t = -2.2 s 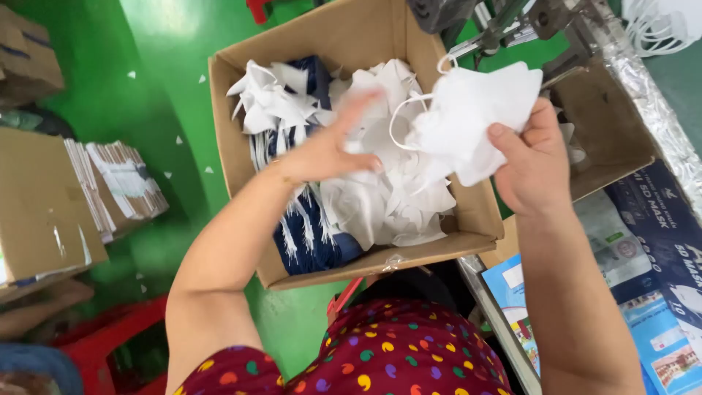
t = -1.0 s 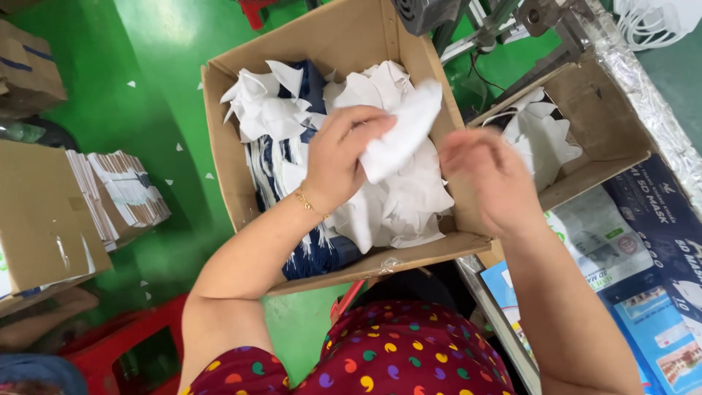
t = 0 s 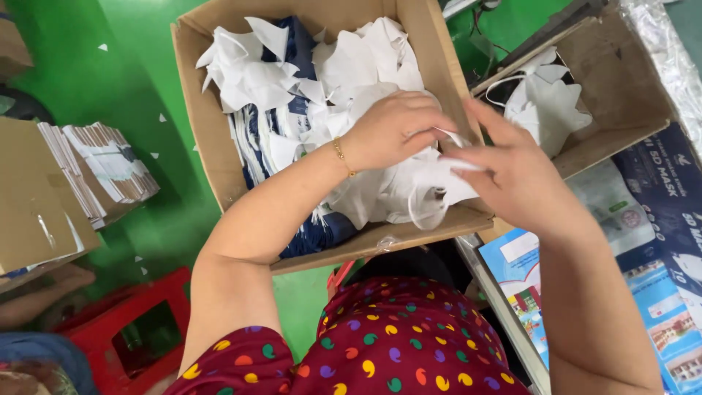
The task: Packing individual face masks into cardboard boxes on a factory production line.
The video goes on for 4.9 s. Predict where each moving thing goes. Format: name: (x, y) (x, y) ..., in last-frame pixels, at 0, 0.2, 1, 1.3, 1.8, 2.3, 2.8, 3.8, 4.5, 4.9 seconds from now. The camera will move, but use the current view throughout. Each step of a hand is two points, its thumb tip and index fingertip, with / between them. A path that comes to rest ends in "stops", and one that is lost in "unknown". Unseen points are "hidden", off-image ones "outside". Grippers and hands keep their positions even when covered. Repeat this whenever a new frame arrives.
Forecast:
stack of white face masks: (450, 176) (490, 145) (473, 139) (440, 205) (655, 85) (646, 108) (469, 127) (538, 288) (575, 238) (548, 264)
left hand: (435, 134)/(446, 122) (429, 120)/(443, 99) (397, 95)/(418, 83) (401, 79)/(397, 47) (419, 137)/(430, 136) (396, 91)/(392, 86) (402, 48)/(395, 31) (553, 97)/(560, 77) (640, 121)/(644, 112) (534, 90)/(540, 79)
right hand: (466, 173)/(458, 158) (511, 143)/(513, 128) (502, 130)/(497, 108) (476, 161)/(470, 146) (689, 134)/(694, 127) (678, 144)/(687, 131) (479, 136)/(460, 119) (570, 302)/(589, 266) (589, 263)/(605, 238) (574, 273)/(578, 256)

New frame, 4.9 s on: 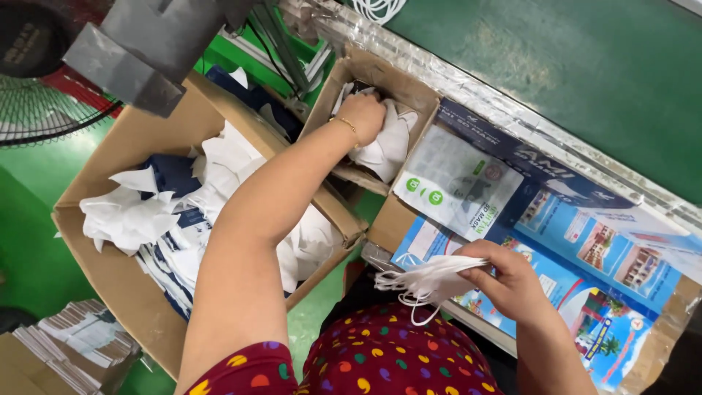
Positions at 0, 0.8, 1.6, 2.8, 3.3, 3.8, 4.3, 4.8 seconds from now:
stack of white face masks: (439, 276) (419, 185) (521, 214) (504, 290) (477, 313) (513, 234) (496, 236) hidden
white and navy mask pouch: (461, 184) (461, 184) (461, 184) (461, 184) (445, 170) (477, 214) (472, 268) (490, 259)
left hand: (379, 127)/(381, 116) (416, 136)/(416, 120) (155, 179)/(124, 156) (474, 202)/(473, 186) (473, 187)/(472, 182) (483, 242)/(477, 240) (484, 214)/(481, 213) (499, 233)/(492, 226)
right hand: (463, 273)/(458, 258) (443, 178)/(444, 158) (542, 210)/(544, 191) (516, 303)/(511, 283) (492, 313)/(486, 296) (502, 229)/(512, 222) (488, 259)/(499, 236) (503, 259)/(508, 250)

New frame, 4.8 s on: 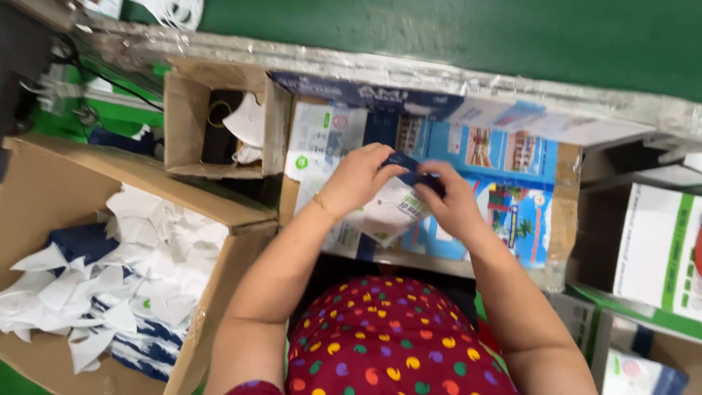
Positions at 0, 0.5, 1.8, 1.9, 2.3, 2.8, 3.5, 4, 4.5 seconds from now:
white and navy mask pouch: (389, 203) (397, 210) (519, 191) (519, 191) (519, 191) hidden hidden hidden hidden
white and navy mask pouch: (318, 195) (318, 195) (335, 196) (337, 184) (327, 162) stops
stack of white face masks: hidden hidden hidden hidden hidden hidden (139, 187) (72, 263) (110, 183)
left hand: (401, 171)/(394, 166) (409, 186)/(405, 178) (347, 246)/(357, 217) (349, 230)/(358, 201) (380, 255)/(384, 214) (129, 227)/(123, 217) (116, 194)/(108, 190) (65, 264)/(59, 255) (108, 282)/(116, 261)
right hand: (418, 194)/(421, 184) (419, 190)/(417, 184) (554, 212)/(591, 204) (541, 211)/(579, 201) (508, 185)/(535, 157) (384, 198)/(381, 188) (328, 215)/(315, 207) (76, 278)/(58, 228) (113, 180)/(103, 166)

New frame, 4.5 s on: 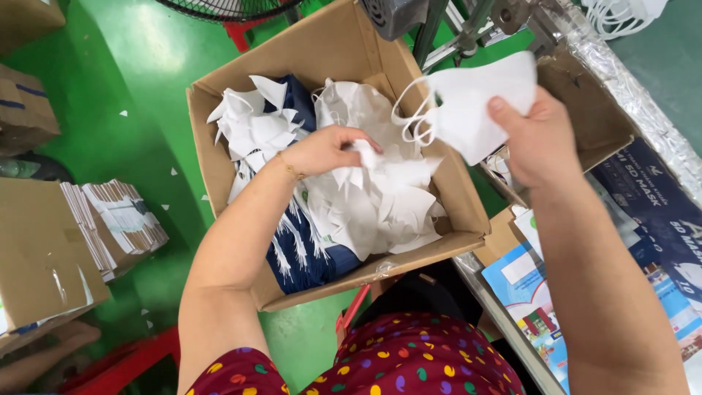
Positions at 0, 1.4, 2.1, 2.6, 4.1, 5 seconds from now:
stack of white face masks: (480, 104) (427, 236) (440, 249) (447, 242) (437, 136) (565, 107)
tangled bunch of white masks: hidden hidden hidden (301, 167) (301, 167) (294, 138)
left hand: (362, 163)/(378, 154) (253, 235)/(267, 178) (364, 202)/(359, 152) (354, 119)/(355, 116) (374, 125)/(374, 105) (288, 126)/(294, 125)
right hand: (494, 105)/(490, 89) (452, 219)/(440, 215) (465, 234)/(447, 229) (475, 234)/(455, 227) (457, 133)/(462, 112) (607, 131)/(600, 126)

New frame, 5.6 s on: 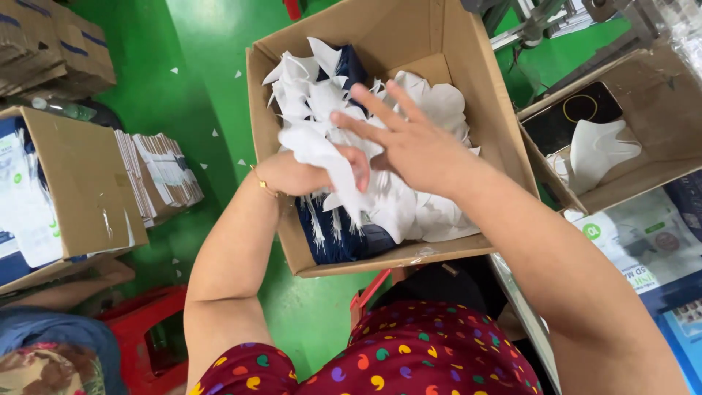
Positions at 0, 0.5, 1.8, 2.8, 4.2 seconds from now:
stack of white face masks: (532, 124) (413, 138) (417, 210) (402, 193) (363, 259)
tangled bunch of white masks: (329, 159) (349, 155) (351, 178) (320, 155) (344, 60)
left hand: (352, 175)/(358, 180) (323, 179)/(327, 143) (324, 170)/(337, 155) (320, 132)/(311, 108) (310, 9)/(330, 8)
right hand: (378, 163)/(343, 122) (444, 145)/(421, 135) (415, 231)/(399, 220) (400, 229)/(362, 248) (392, 267)/(368, 252)

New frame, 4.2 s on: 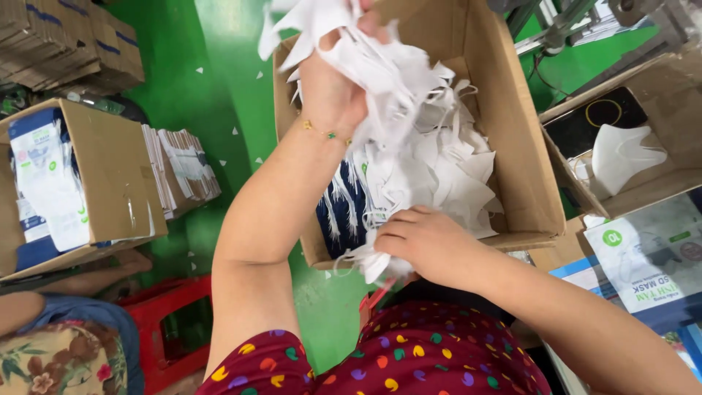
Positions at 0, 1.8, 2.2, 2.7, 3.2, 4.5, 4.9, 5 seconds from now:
stack of white face masks: (378, 258) (427, 235) (570, 121) outside (383, 214) (434, 153) (534, 212) (622, 237)
tangled bunch of white masks: (367, 60) (445, 70) (435, 194) (428, 51) (480, 38) hidden (406, 26) (379, 44)
left hand: (335, 13)/(354, 12) outside (473, 170)/(516, 133) (399, 0)/(408, 11) outside unknown
right hand: (408, 266)/(384, 251) (446, 248)/(431, 236) (609, 127)/(629, 90) outside/(676, 150) (414, 210)/(406, 192) (457, 154)/(500, 114) (581, 223)/(580, 209) (649, 245)/(659, 239)

